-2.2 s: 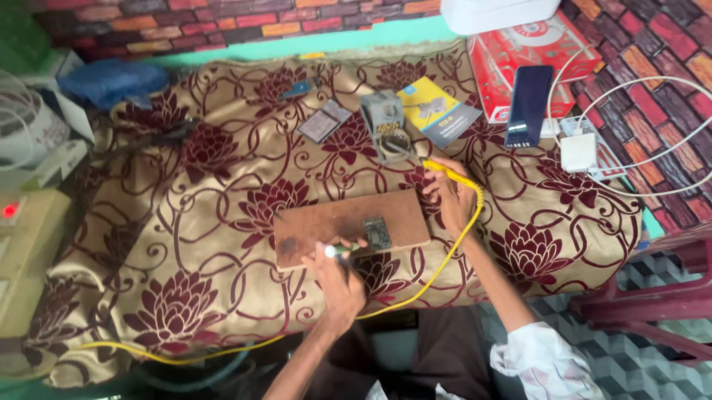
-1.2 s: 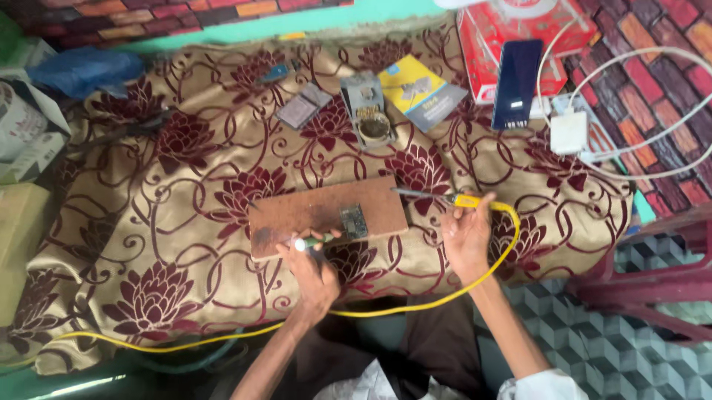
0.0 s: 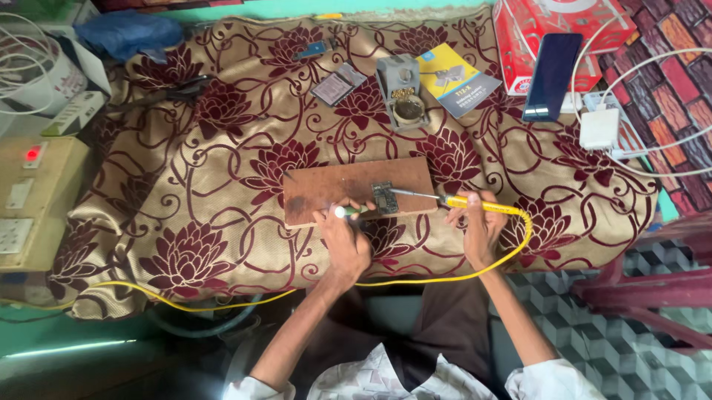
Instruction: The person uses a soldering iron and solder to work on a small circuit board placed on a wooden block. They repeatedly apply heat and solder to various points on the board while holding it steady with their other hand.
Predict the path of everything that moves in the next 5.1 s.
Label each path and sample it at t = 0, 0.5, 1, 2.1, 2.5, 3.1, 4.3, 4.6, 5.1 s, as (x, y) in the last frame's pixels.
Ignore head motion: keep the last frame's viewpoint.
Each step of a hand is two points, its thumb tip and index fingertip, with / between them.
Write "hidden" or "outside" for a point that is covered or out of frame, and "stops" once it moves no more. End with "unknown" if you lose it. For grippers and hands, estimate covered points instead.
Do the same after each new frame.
yellow soldering iron: (454, 201) (442, 197) (430, 184) (424, 186) (433, 199) (427, 205) (460, 128) (447, 132) (463, 135)
green screwdriver with white cap: (349, 211) (366, 214) (369, 209) (362, 207) (357, 205) (356, 200) (367, 207) (354, 207) (356, 207)
left hand: (354, 229)/(356, 211) (367, 231)/(371, 208) (369, 224)/(374, 205) (364, 225)/(372, 203) (360, 222)/(366, 204) (359, 217)/(365, 199) (363, 217)/(377, 207) (355, 213)/(364, 207) (356, 218)/(362, 205)
right hand: (473, 194)/(459, 197) (454, 187)/(456, 197) (432, 173)/(437, 189) (422, 177)/(430, 193) (438, 192)/(439, 205) (433, 199)/(438, 213) (469, 131)/(469, 119) (455, 134)/(453, 122) (475, 137)/(471, 129)

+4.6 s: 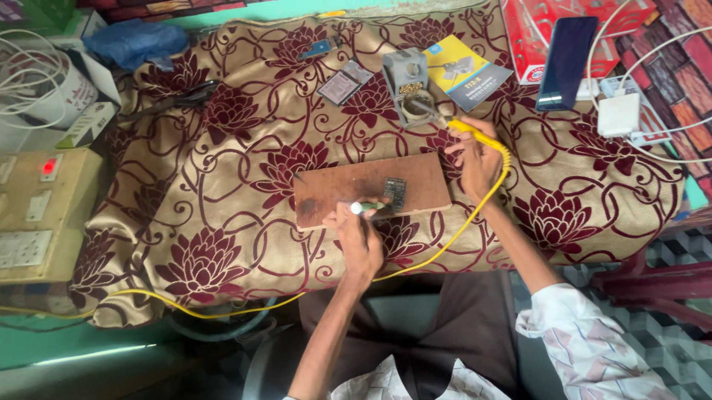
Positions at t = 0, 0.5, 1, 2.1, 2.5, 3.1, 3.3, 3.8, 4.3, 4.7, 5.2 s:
yellow soldering iron: (457, 126) (474, 128) (474, 180) (452, 193) (434, 190) (435, 183) (436, 176) (435, 173) (433, 188) (426, 224) (436, 215)
green screwdriver with white cap: (366, 207) (368, 206) (358, 200) (376, 206) (375, 208) (384, 211) (384, 210) (362, 196) (384, 205) (377, 207) (376, 207)
left hand: (367, 213)/(376, 206) (368, 217)/(374, 204) (360, 207)/(364, 197) (373, 219)/(381, 207) (374, 220)/(381, 208) (380, 223)/(392, 208) (380, 223)/(392, 204) (365, 204)/(369, 188) (383, 218)/(390, 198) (379, 220)/(384, 204) (378, 218)/(381, 202)
right hand: (466, 127)/(464, 116) (487, 130)/(483, 121) (506, 171)/(482, 174) (469, 185)/(464, 191) (442, 178)/(457, 200) (445, 169)/(457, 192) (448, 166)/(458, 187) (445, 160)/(456, 179) (441, 176)/(454, 200) (435, 223)/(447, 237) (450, 213)/(461, 230)

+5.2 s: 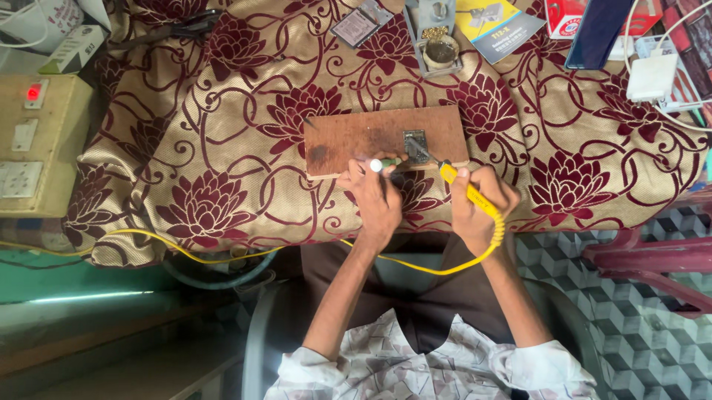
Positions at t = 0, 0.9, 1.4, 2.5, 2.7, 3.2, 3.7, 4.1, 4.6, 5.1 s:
yellow soldering iron: (448, 173) (467, 170) (503, 93) (469, 81) (465, 78) (465, 75) (464, 75) (487, 74) (490, 146) (488, 150)
green screwdriver with white cap: (385, 163) (382, 164) (366, 156) (345, 133) (362, 113) (345, 126) (345, 131) (337, 129) (341, 132) (352, 137)
small circuit board: (416, 147) (416, 147) (416, 147) (392, 128) (390, 128) (390, 140) (394, 146) (403, 147) stops
left hand: (387, 175)/(391, 157) (382, 179)/(381, 159) (369, 163)/(372, 158) (353, 156)/(346, 127) (367, 146)/(353, 107) (346, 147)/(339, 116) (343, 153)/(345, 131) (335, 135)/(337, 113) (343, 137)/(343, 125) (352, 145)/(354, 130)
right hand: (464, 172)/(472, 190) (479, 177)/(486, 179) (506, 103)/(512, 87) (470, 89)/(475, 76) (469, 87)/(473, 74) (473, 82)/(473, 68) (474, 82)/(476, 71) (504, 81)/(499, 74) (527, 135)/(508, 140) (523, 136)/(508, 143)

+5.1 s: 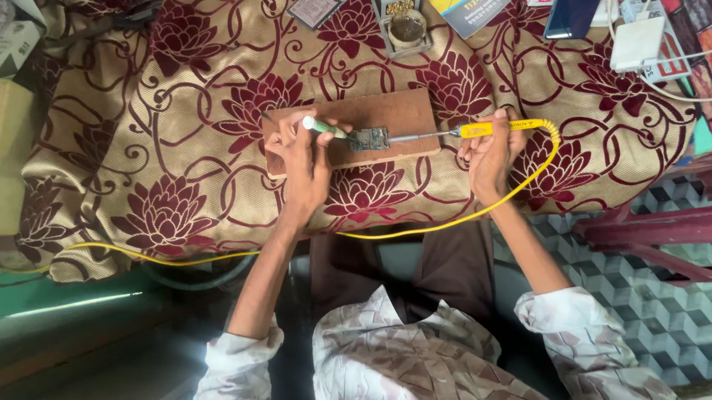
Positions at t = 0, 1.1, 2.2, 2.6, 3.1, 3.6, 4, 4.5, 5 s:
yellow soldering iron: (468, 131) (462, 126) (451, 128) (482, 74) (447, 62) (438, 67) (442, 61) (489, 120) (462, 135)
green screwdriver with white cap: (322, 127) (334, 132) (336, 134) (340, 134) (337, 132) (334, 133) (329, 133) stops
left hand: (322, 136)/(322, 119) (338, 140)/(341, 136) (341, 143)/(347, 139) (342, 142)/(346, 137) (342, 143)/(346, 135) (337, 144)/(346, 137) (336, 140)/(341, 131) stops
right hand: (503, 114)/(488, 123) (488, 100)/(485, 126) (468, 105)/(469, 130) (493, 85)/(500, 78) (449, 77)/(452, 66) (438, 78)/(440, 66) (450, 73)/(448, 54) (528, 110)/(502, 109) (496, 125)/(476, 127)

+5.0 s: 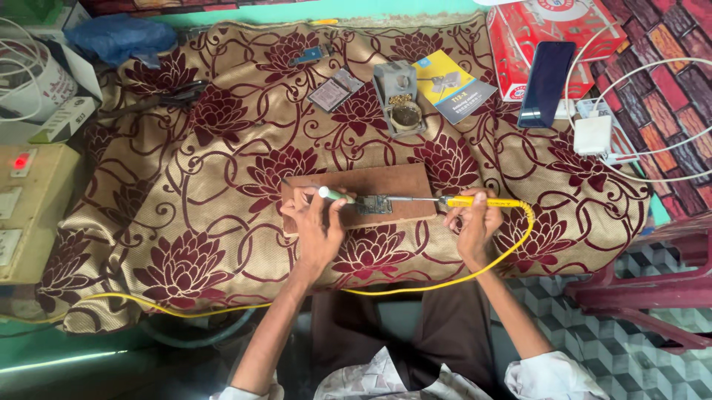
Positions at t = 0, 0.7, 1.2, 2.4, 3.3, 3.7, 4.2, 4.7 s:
yellow soldering iron: (454, 201) (462, 197) (459, 177) (437, 173) (445, 183) (435, 188) (438, 202) (439, 194)
left hand: (341, 203)/(346, 196) (341, 199)/(344, 191) (346, 192)/(348, 186) (343, 191)/(340, 186) (338, 192)/(340, 187) (339, 192)/(341, 187) (336, 195)/(336, 188) (334, 193)/(335, 187)
right hand: (484, 194)/(466, 194) (492, 185)/(474, 191) (484, 158)/(473, 173) (447, 154)/(451, 163) (457, 168)/(463, 186) (437, 185)/(442, 187) (442, 209)/(446, 208) (452, 193)/(450, 195)

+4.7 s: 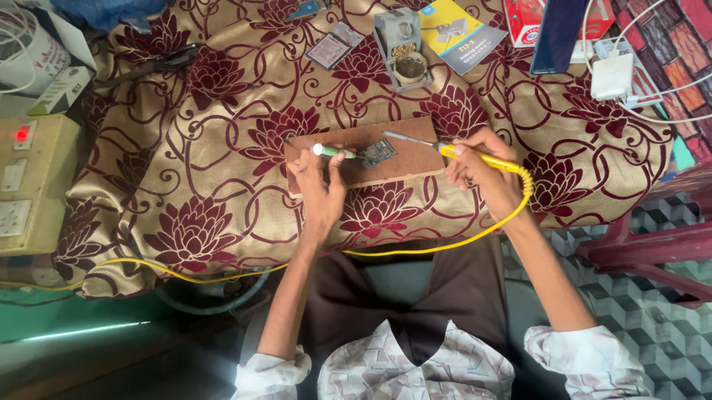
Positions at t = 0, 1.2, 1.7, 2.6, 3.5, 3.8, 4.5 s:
yellow soldering iron: (447, 150) (449, 164) (449, 158) (434, 170) (510, 133) (504, 117) (519, 104)
green screwdriver with white cap: (330, 151) (329, 157) (332, 149) (338, 124) (329, 144) (343, 143) (348, 145)
left hand: (339, 156)/(340, 149) (331, 164)/(334, 157) (342, 160)/(345, 144) (337, 143)/(341, 122) (328, 161)/(332, 143) (340, 159)/(345, 140) (347, 160)/(349, 149)
right hand: (461, 149)/(459, 151) (467, 152)/(463, 166) (463, 152)/(459, 165) (445, 163)/(450, 179) (516, 149)/(518, 130) (518, 128)/(516, 112) (525, 117)/(527, 101)

